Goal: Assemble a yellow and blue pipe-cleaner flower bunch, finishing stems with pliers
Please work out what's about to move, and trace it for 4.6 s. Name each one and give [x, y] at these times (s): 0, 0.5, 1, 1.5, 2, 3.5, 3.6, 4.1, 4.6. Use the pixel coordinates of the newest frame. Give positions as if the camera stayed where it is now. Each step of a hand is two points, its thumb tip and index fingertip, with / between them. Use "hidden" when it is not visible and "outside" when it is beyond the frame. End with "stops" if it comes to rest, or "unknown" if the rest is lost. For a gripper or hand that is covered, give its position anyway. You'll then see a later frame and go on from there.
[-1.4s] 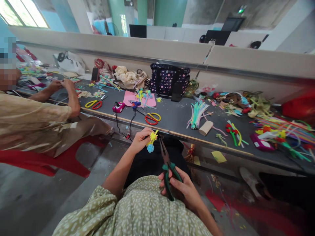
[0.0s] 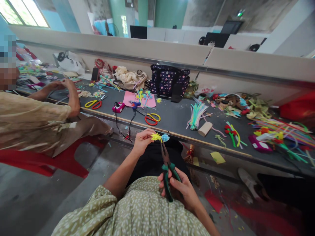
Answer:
right hand: [170, 179]/[168, 178] [170, 178]/[168, 177] [168, 174]/[167, 176] [169, 176]/[168, 176] [167, 172]/[167, 174] [170, 178]/[168, 177] [171, 178]/[168, 178] [169, 177]/[168, 177] [167, 174]/[167, 176]

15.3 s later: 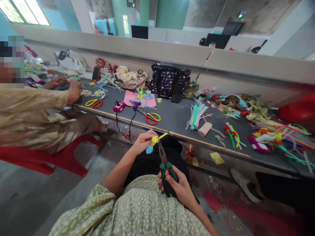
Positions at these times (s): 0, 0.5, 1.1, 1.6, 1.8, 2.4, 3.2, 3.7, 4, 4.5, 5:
yellow and blue pipe-cleaner flower bunch: [155, 141] [154, 141] [154, 141] [151, 136] [149, 135] [149, 134] [164, 136] [160, 132] [146, 127] [144, 126] hidden
green-handled long-nose pliers: [165, 165] [165, 166] [165, 165] [167, 163] [167, 163] [171, 159] [176, 151] [175, 152] [179, 155] [170, 159] [164, 165]
left hand: [156, 141]/[159, 142] [157, 142]/[159, 142] [156, 141]/[159, 142] [153, 132]/[154, 131] [153, 133]/[151, 129] [151, 130]/[150, 129] [165, 134]/[165, 132] [166, 133]/[166, 133] [151, 129]/[156, 127] [147, 127]/[150, 127] unknown
right hand: [166, 175]/[165, 176] [167, 176]/[166, 177] [166, 175]/[165, 175] [168, 173]/[168, 172] [168, 172]/[168, 172] [170, 169]/[170, 168] [170, 160]/[173, 158] [171, 156]/[172, 156] [175, 161]/[174, 160] [168, 167]/[166, 166] [168, 176]/[164, 176]

